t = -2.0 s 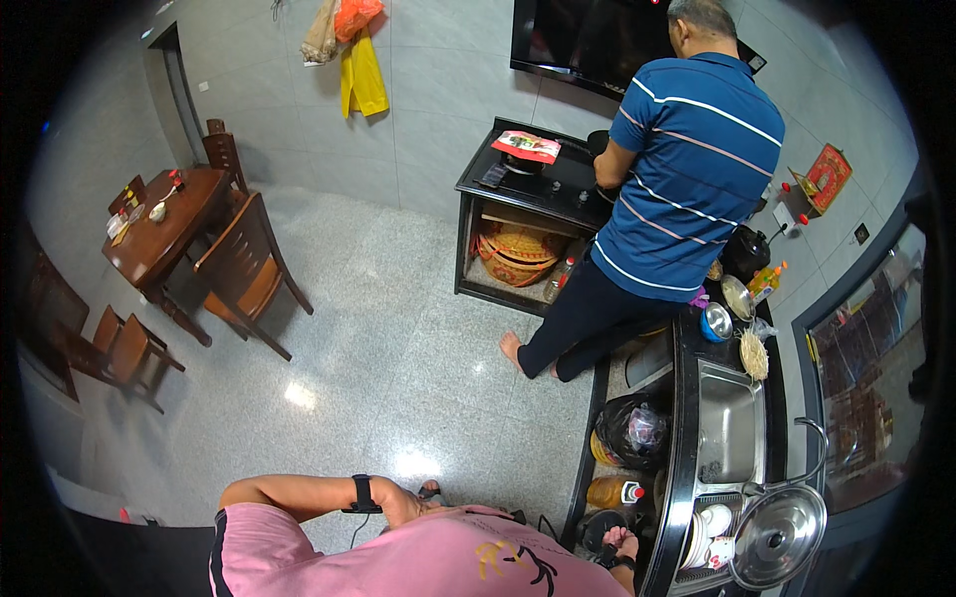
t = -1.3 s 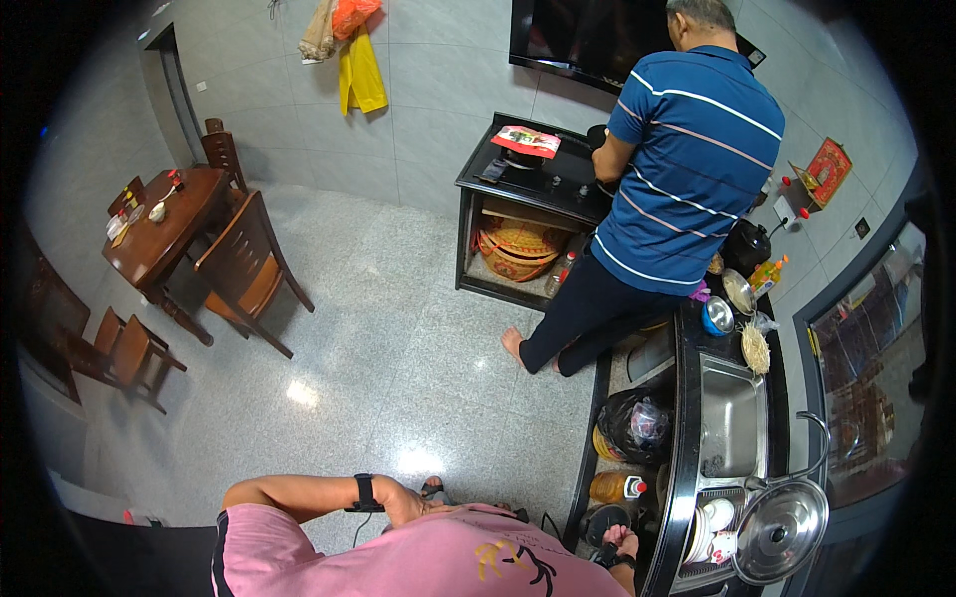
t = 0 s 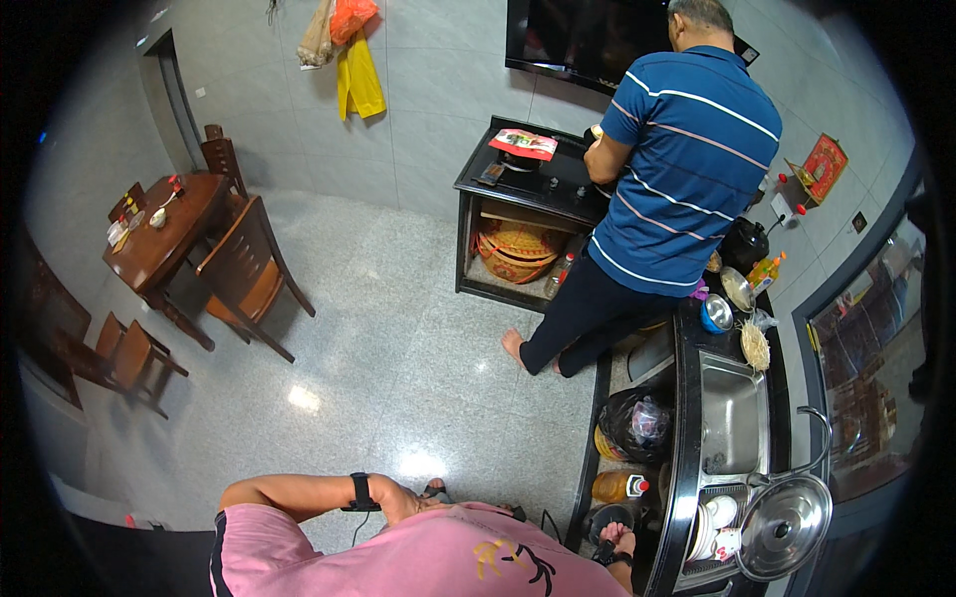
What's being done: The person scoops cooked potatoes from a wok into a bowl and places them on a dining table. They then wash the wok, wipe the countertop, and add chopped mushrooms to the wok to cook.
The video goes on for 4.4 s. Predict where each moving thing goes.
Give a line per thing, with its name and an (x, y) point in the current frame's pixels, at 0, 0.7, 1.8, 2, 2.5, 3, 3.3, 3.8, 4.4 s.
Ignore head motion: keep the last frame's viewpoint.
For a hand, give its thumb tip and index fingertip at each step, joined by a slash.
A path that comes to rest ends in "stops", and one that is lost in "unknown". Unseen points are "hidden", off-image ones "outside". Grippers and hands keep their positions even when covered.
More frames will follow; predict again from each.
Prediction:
right hand: (625, 527)/(622, 529) (624, 529)/(621, 530) (625, 525)/(621, 526) (624, 523)/(621, 524) (626, 527)/(621, 528) (621, 531)/(621, 538) (626, 535)/(624, 537) (648, 529)/(646, 533) (667, 551)/(662, 548)

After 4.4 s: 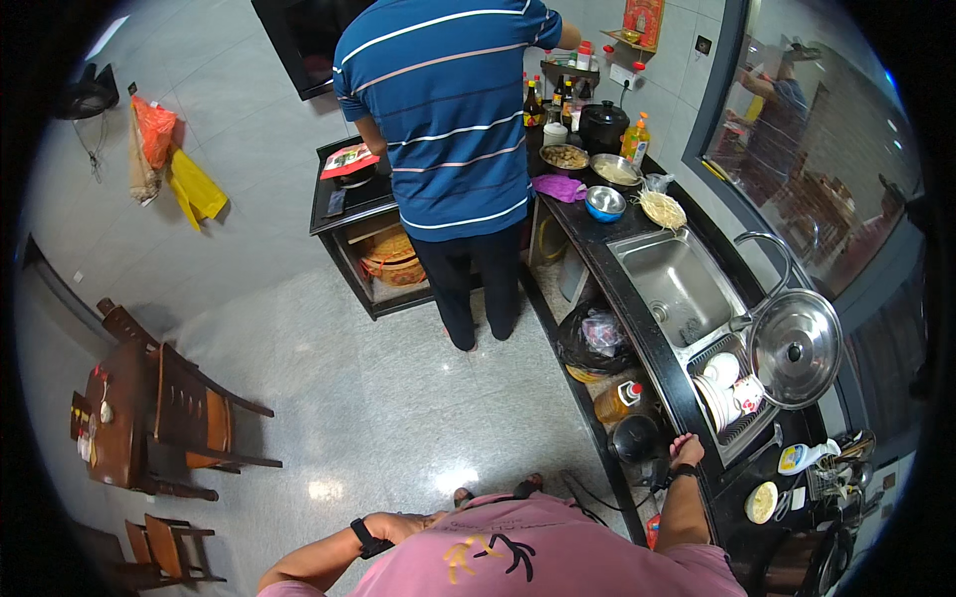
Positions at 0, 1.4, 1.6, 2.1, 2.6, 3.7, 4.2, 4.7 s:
left hand: (439, 553)/(462, 524) (451, 542)/(467, 498) (456, 540)/(474, 499) (457, 546)/(477, 500) (455, 546)/(477, 503) (466, 541)/(486, 503) (478, 499)/(504, 461) (494, 421)/(499, 398)
right hand: (696, 435)/(688, 435) (679, 437)/(683, 441) (680, 436)/(686, 441) (682, 435)/(688, 440) (681, 433)/(688, 439) (680, 433)/(688, 439) (674, 391)/(668, 396) (625, 285)/(616, 286)

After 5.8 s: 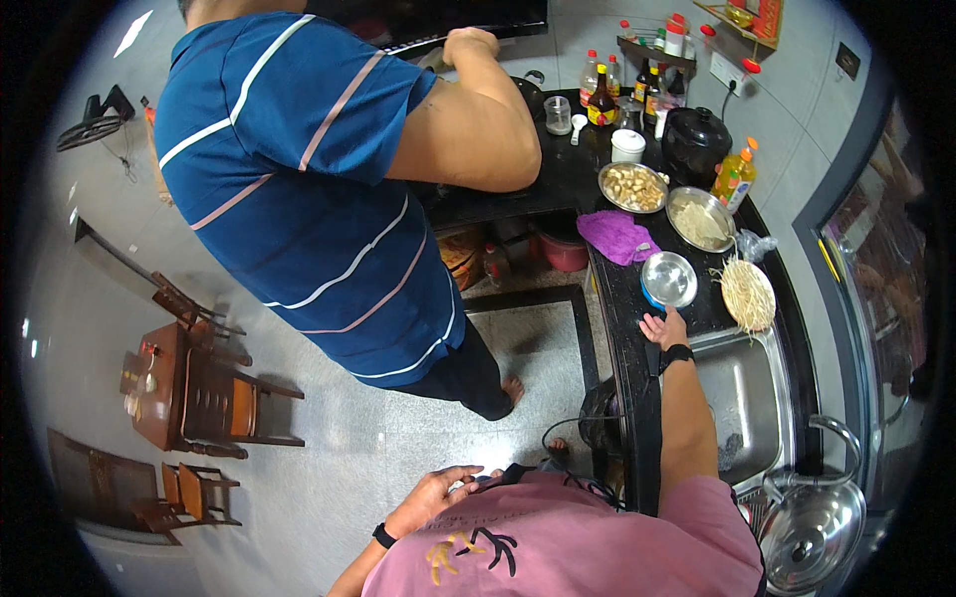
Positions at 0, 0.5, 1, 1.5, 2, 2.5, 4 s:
blue steel bowl: (668, 281) (667, 282) (610, 301) (546, 314) (429, 231) (399, 189) (432, 109)
metal spatula with wooden handle: hidden hidden hidden (486, 133) (486, 133) (492, 128) (465, 85)
left hand: (476, 487)/(480, 469) (478, 484)/(481, 467) (525, 416)/(524, 387) (517, 335)/(514, 320) (411, 254)/(419, 252) (387, 214)/(394, 218) (423, 111)/(431, 122)
right hand: (669, 302)/(663, 310) (669, 300)/(664, 301) (637, 326)/(627, 325) (584, 330)/(576, 330) (497, 169)/(501, 159) (510, 132)/(519, 133) (512, 90)/(497, 77)

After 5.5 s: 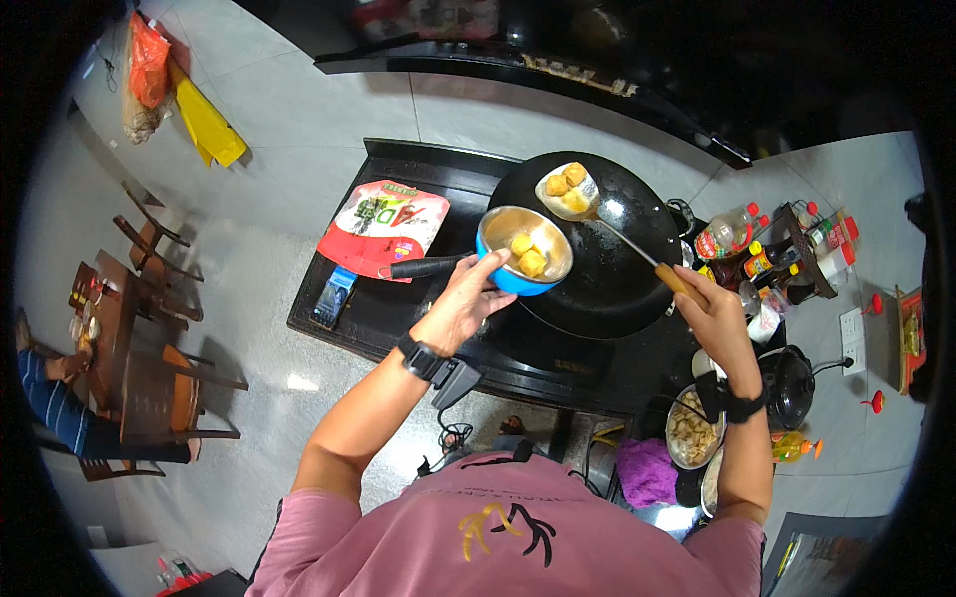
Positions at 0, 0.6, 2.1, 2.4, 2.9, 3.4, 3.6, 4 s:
blue steel bowl: (523, 249) (506, 269) (488, 289) (517, 261) (528, 260) (294, 356) (224, 381) (145, 382)
metal spatula with wooden handle: (624, 239) (647, 274) (591, 223) (628, 232) (645, 255) (617, 267) (591, 284) (466, 268)
left hand: (503, 251)/(502, 255) (473, 278)/(477, 274) (458, 301)/(460, 294) (494, 265)/(495, 267) (505, 272)/(500, 265) (307, 366)/(319, 346) (239, 396)/(249, 376) (151, 395)/(165, 391)
right hand: (679, 298)/(679, 270) (709, 300)/(705, 292) (623, 262)/(625, 244) (693, 295)/(692, 263) (703, 323)/(699, 302) (647, 291)/(648, 285) (622, 297)/(637, 290) (303, 381)/(303, 370)

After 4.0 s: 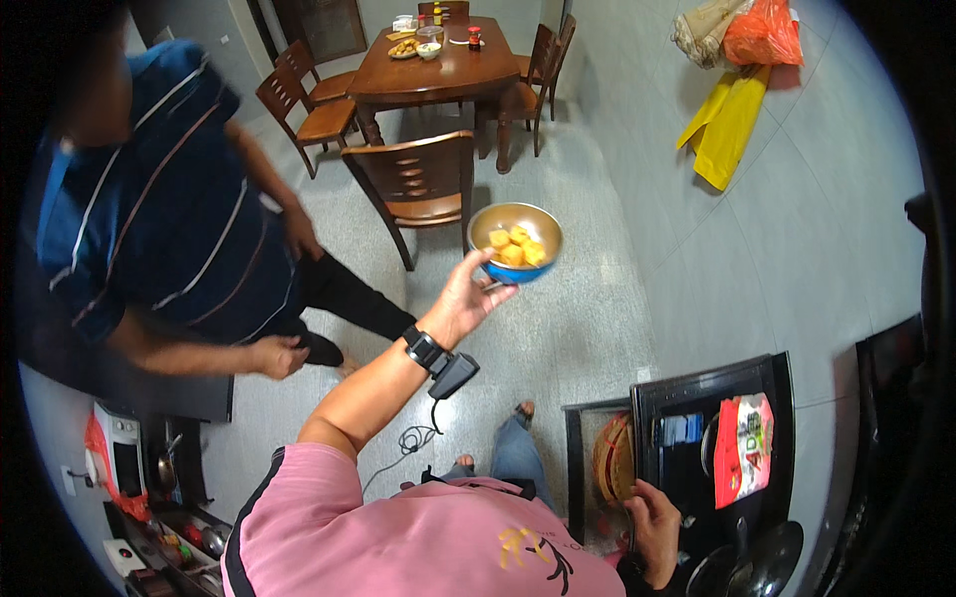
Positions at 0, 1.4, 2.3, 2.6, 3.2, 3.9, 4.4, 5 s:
blue steel bowl: (514, 242) (448, 83) (430, 60) (430, 60) hidden hidden hidden hidden
left hand: (493, 251)/(494, 254) (446, 94)/(443, 101) (482, 123)/(480, 131) (506, 192)/(505, 198) (575, 287)/(568, 294) (671, 366)/(662, 372) (735, 514)/(726, 517) (729, 535)/(732, 527)
right hand: (639, 499)/(642, 485) (623, 162)/(623, 169) (518, 96)/(514, 100) (501, 116)/(496, 123) (488, 200)/(485, 214) (470, 274)/(471, 289) (428, 404)/(426, 415) outside

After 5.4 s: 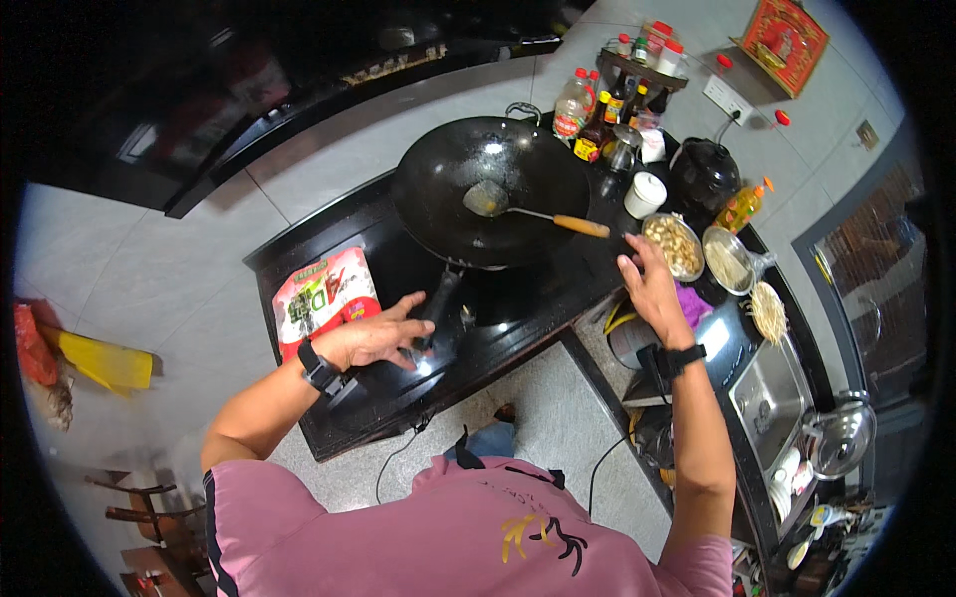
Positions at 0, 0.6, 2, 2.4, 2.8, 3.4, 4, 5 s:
metal spatula with wooden handle: (532, 213) (535, 223) (814, 459) (795, 446) (803, 445) (821, 455) (821, 455) hidden
black wok: (491, 191) (503, 192) (804, 359) (801, 356) (801, 354) (796, 390) (799, 403) (800, 414)
left hand: (432, 328)/(425, 301) (482, 304)/(491, 307) (765, 407)/(762, 404) (780, 405)/(778, 403) (784, 424)/(780, 421) (770, 466)/(763, 463) (763, 469)/(758, 469) (755, 481)/(753, 480)
right hand: (624, 263)/(630, 240) (559, 237)/(575, 254) (785, 489)/(774, 502) (763, 456)/(757, 468) (751, 455)/(745, 464) (802, 433)/(807, 433) (800, 438)/(802, 431) (786, 482)/(779, 486)

